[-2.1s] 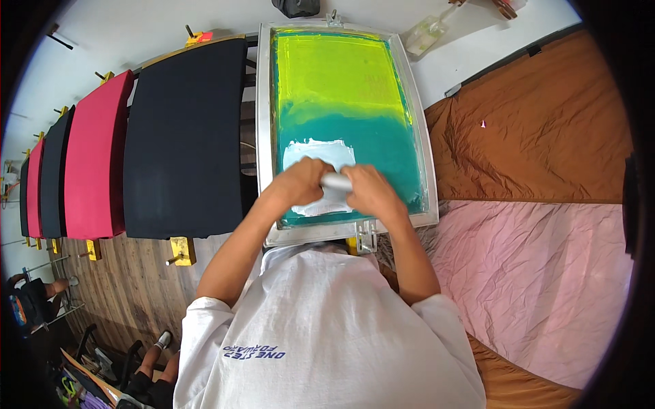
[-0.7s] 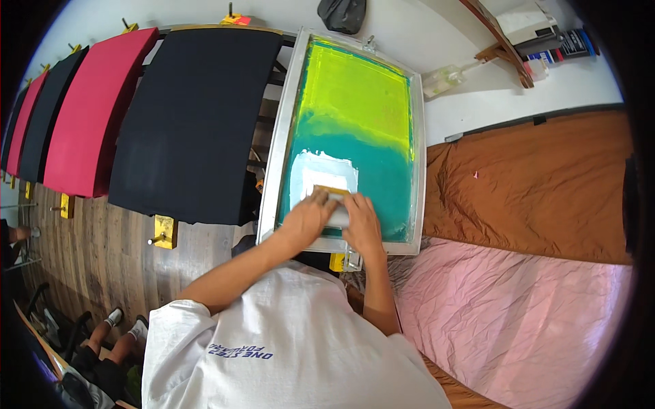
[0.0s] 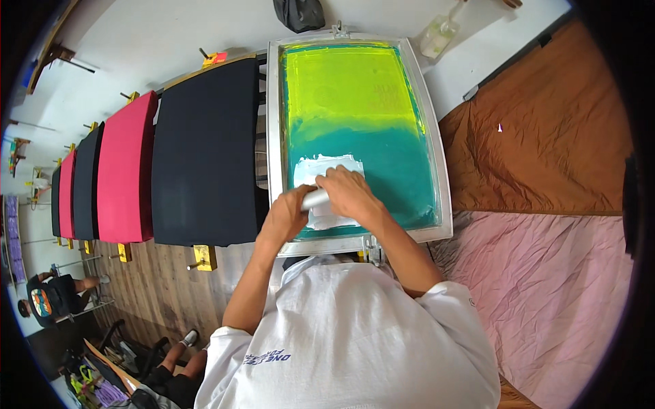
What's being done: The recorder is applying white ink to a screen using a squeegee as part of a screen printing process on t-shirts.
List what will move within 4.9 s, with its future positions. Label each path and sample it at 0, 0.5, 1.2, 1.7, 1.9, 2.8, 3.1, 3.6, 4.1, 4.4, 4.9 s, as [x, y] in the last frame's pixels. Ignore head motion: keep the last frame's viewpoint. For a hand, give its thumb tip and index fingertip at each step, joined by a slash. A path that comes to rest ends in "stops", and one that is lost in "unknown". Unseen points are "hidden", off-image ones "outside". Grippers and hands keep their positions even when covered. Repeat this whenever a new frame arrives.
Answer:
small squeegee with metal handle: [316, 197] [337, 188] [338, 190] [345, 230] [347, 198] [342, 178] [339, 212] [329, 177] [332, 224] [333, 240] [330, 192]
left hand: [302, 210]/[312, 189] [320, 198]/[337, 181] [315, 198]/[328, 184] [327, 241]/[336, 224] [324, 206]/[333, 192] [320, 187]/[331, 174] [321, 227]/[332, 203] [312, 185]/[323, 173] [312, 236]/[327, 212] [314, 248]/[327, 226] [312, 204]/[322, 179]
right hand: [336, 195]/[323, 186] [359, 194]/[349, 182] [360, 194]/[345, 180] [366, 238]/[351, 219] [363, 201]/[346, 188] [362, 186]/[346, 170] [358, 220]/[342, 203] [350, 181]/[336, 171] [350, 228]/[337, 213] [354, 242]/[339, 226] [344, 196]/[335, 183]

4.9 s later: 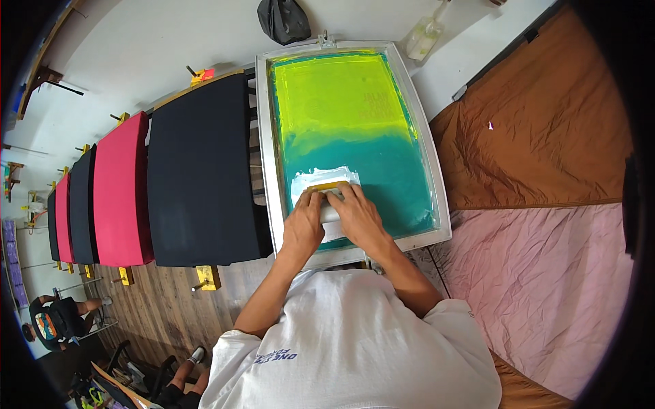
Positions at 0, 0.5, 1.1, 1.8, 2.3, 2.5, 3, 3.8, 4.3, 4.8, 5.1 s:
small squeegee with metal handle: [329, 204] [328, 205] [329, 215] [330, 227] [339, 244] [341, 247] [328, 186] [338, 227] [338, 220] [331, 204] [332, 209]
left hand: [312, 218]/[319, 192] [312, 219]/[321, 196] [315, 234]/[323, 210] [315, 245]/[325, 220] [322, 256]/[330, 233] [325, 259]/[332, 237] [312, 195]/[317, 183] [320, 235]/[327, 218] [321, 233]/[328, 211] [312, 217]/[323, 195] [314, 220]/[328, 198]
right hand: [342, 208]/[333, 195] [345, 210]/[332, 196] [345, 222]/[332, 207] [344, 232]/[335, 218] [354, 247]/[340, 231] [358, 254]/[343, 237] [347, 188]/[330, 178] [359, 226]/[339, 215] [357, 223]/[340, 210] [352, 212]/[335, 193] [347, 206]/[337, 195]

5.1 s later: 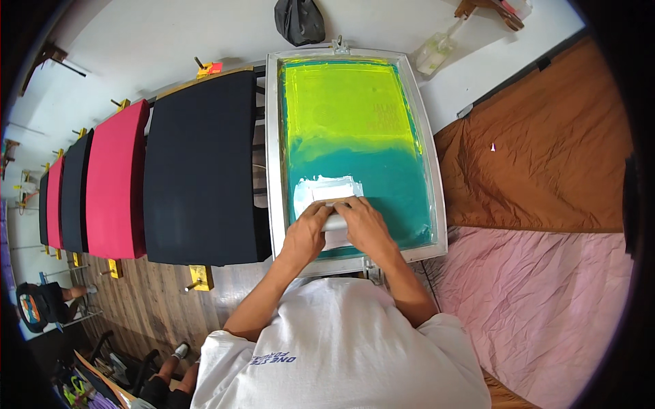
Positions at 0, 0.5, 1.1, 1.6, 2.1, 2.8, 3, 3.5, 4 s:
small squeegee with metal handle: [334, 219] [330, 210] [330, 215] [332, 224] [333, 231] [336, 239] [337, 243] [340, 250] [341, 252]
left hand: [315, 228]/[330, 207] [312, 225]/[325, 201] [313, 230]/[327, 206] [312, 239]/[327, 214] [315, 246]/[329, 220] [317, 254]/[332, 230] [318, 256]/[332, 232] [321, 264]/[334, 239] [324, 269]/[336, 245]
right hand: [348, 217]/[339, 205] [347, 215]/[335, 201] [347, 217]/[338, 205] [348, 228]/[337, 213] [347, 233]/[339, 222] [350, 241]/[341, 230] [353, 247]/[341, 231] [356, 252]/[343, 239] [361, 260]/[345, 243]

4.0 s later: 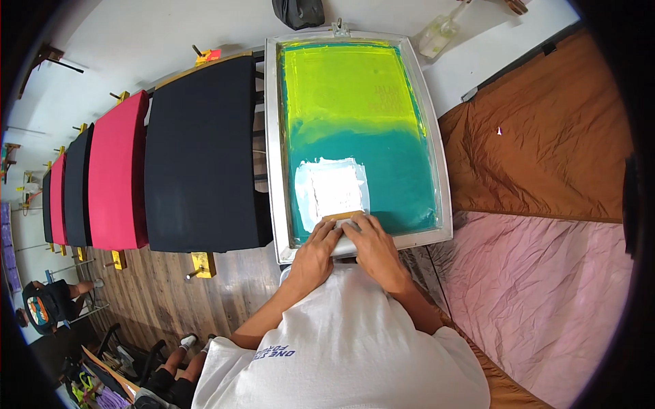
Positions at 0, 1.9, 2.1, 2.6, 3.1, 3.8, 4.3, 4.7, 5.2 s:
small squeegee with metal handle: [344, 236] [341, 242] [335, 211] [327, 192] [338, 220] [336, 235] [319, 172] [331, 234] [314, 173]
left hand: [326, 254]/[339, 229] [322, 255]/[335, 230] [316, 219]/[328, 205] [309, 201]/[326, 182] [318, 225]/[333, 208] [313, 245]/[333, 221] [309, 179]/[320, 164] [312, 243]/[328, 220] [300, 180]/[314, 165]
right hand: [365, 245]/[349, 228] [360, 246]/[344, 231] [356, 214]/[341, 203] [347, 194]/[337, 185] [356, 218]/[343, 209] [353, 238]/[342, 224] [338, 174]/[329, 167] [347, 234]/[336, 219] [335, 178]/[325, 167]

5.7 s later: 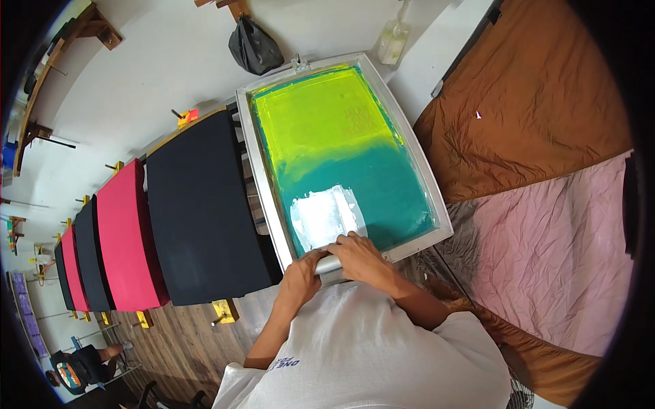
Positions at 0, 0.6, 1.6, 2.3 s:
small squeegee with metal handle: [327, 262] [335, 211] [346, 232] [339, 201]
left hand: [312, 272]/[324, 251] [320, 222]/[330, 206] [331, 245]/[335, 227] [322, 215]/[326, 204]
right hand: [347, 258]/[332, 249] [353, 212]/[339, 202] [362, 231]/[344, 219] [351, 202]/[335, 194]

